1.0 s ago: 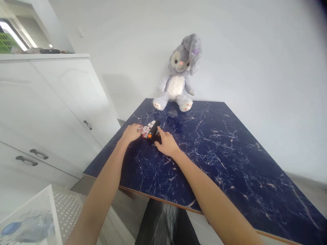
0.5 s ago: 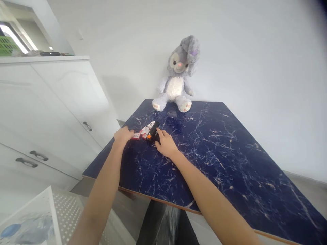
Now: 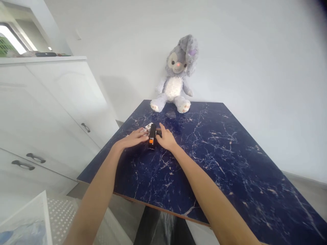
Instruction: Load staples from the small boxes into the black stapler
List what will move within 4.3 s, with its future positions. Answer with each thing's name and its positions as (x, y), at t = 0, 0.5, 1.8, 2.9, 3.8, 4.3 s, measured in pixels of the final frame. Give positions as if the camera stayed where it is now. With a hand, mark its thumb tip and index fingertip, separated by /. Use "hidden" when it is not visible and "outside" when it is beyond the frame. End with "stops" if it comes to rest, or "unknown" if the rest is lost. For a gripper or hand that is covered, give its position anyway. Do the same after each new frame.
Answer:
red and white staple box: (130, 138) (127, 138) (127, 138) (138, 140) (132, 137) hidden
left hand: (147, 139)/(149, 131) (149, 131)/(150, 127) (143, 132)/(145, 126) (137, 130)/(137, 123) (135, 135)/(130, 129) (155, 145)/(157, 135)
right hand: (158, 136)/(160, 124) (153, 139)/(156, 125) (153, 141)/(152, 128) (157, 145)/(154, 143) (159, 144)/(157, 133) (168, 141)/(169, 127)

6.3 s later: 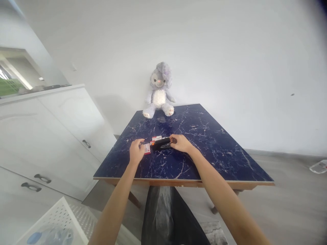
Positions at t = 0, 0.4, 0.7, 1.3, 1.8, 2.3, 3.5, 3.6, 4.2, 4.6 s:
red and white staple box: (147, 148) (147, 148) (147, 148) (148, 147) (146, 156) stops
red and white staple box: (157, 138) (157, 138) (157, 138) (157, 138) (157, 137) (160, 139) (151, 138) stops
left hand: (141, 145)/(145, 140) (143, 145)/(147, 141) (144, 144)/(148, 141) (149, 146)/(151, 143) (151, 138)/(150, 135) (155, 139)/(155, 135) (146, 137)/(144, 135) stops
right hand: (173, 144)/(170, 142) (179, 141)/(175, 139) (175, 140)/(171, 135) (174, 138)/(172, 135) (165, 143)/(163, 131) (164, 143)/(161, 136) (162, 143)/(159, 137) (162, 143)/(158, 137) (159, 141)/(158, 140) (171, 131)/(168, 131)

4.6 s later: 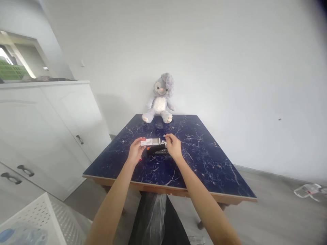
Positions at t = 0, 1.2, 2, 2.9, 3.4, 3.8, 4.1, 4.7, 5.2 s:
black stapler with orange button: (157, 149) (157, 149) (165, 146) (168, 147) (166, 147) (165, 147) (168, 149) (170, 148) (172, 149)
left hand: (143, 141)/(142, 139) (143, 145)/(144, 144) (152, 148)/(154, 145) (151, 149)/(154, 145) (152, 148)/(154, 145) (152, 148)/(153, 145) (152, 149)/(153, 145) (155, 154)/(155, 143) (161, 156)/(160, 147)
right hand: (168, 138)/(164, 137) (177, 143)/(181, 142) (175, 147)/(172, 143) (176, 144)/(177, 143) (173, 147)/(173, 144) (170, 151)/(169, 148) (170, 151)/(169, 150) (173, 142)/(174, 144) (169, 143)/(168, 142)

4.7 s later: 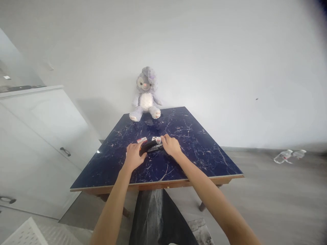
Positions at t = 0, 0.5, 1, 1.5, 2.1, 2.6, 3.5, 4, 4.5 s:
black stapler with orange button: (150, 146) (154, 146) (161, 146) (162, 149) (159, 151) stops
red and white staple box: hidden (130, 157) (141, 155) (154, 153) (153, 158) stops
red and white staple box: hidden (135, 148) (135, 148) hidden hidden (142, 162) (154, 155) stops
left hand: (146, 153)/(145, 142) (152, 154)/(150, 145) (135, 153)/(133, 149) (154, 158)/(153, 154) (156, 164)/(157, 150) (145, 165)/(142, 152) (159, 164)/(156, 145) (153, 148)/(151, 135) (144, 150)/(147, 140)
right hand: (162, 137)/(164, 140) (158, 139)/(158, 139) (161, 138)/(160, 139) (159, 143)/(160, 141) (157, 145)/(157, 145) stops

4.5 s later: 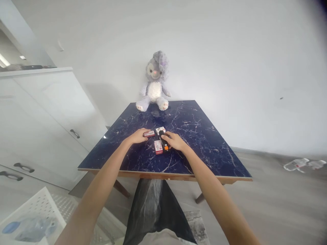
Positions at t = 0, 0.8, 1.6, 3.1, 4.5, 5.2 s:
black stapler with orange button: (164, 142) (164, 143) (162, 142) (190, 130) (202, 121) (202, 124)
red and white staple box: (159, 150) (159, 150) (159, 150) (184, 136) (197, 127) (196, 129)
red and white staple box: (158, 146) (158, 146) (158, 146) (183, 134) (197, 125) (196, 127)
red and white staple box: (149, 133) (157, 143) (156, 144) (183, 131) (197, 122) (195, 125)
small white printed staple box: (160, 130) (160, 130) (160, 130) (181, 126) (196, 118) (194, 120)
left hand: (149, 139)/(152, 130) (162, 153)/(156, 130) (155, 133)/(155, 121) (186, 141)/(180, 125) (195, 132)/(188, 121) (159, 130)/(159, 128)
right hand: (162, 135)/(163, 137) (162, 135)/(163, 137) (162, 136)/(163, 137) (192, 142)/(190, 130) (209, 131)/(217, 118) (169, 134)/(168, 131)

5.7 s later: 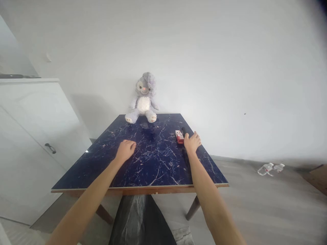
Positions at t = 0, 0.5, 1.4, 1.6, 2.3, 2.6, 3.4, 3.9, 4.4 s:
black stapler with orange button: (184, 133) (156, 135) (119, 146) (118, 146) (128, 142) (127, 143) (128, 143) (127, 142) (131, 141)
red and white staple box: (180, 141) (152, 145) hidden hidden hidden hidden (111, 147) (111, 147) hidden
red and white staple box: (180, 139) (151, 143) hidden hidden hidden hidden (111, 145) (111, 145) hidden
red and white staple box: (179, 137) (150, 140) (109, 143) (109, 143) (109, 143) (109, 143) (106, 144) (102, 141) (122, 140)
small white printed staple box: (178, 133) (148, 136) (118, 139) (118, 139) (118, 139) (118, 139) (118, 139) (118, 139) hidden
left hand: (134, 145)/(136, 146) (119, 145)/(119, 146) (107, 150)/(111, 146) (104, 150)/(108, 148) (116, 148)/(120, 142) (115, 147)/(118, 141) (104, 144)/(103, 140) (99, 143)/(99, 141) (120, 143)/(119, 139)
right hand: (189, 134)/(194, 132) (155, 139)/(157, 139) (129, 147)/(129, 139) (135, 145)/(135, 138) (141, 145)/(140, 138) (140, 146)/(137, 141) (144, 139)/(143, 139) (145, 140)/(145, 141) (138, 144)/(138, 141)

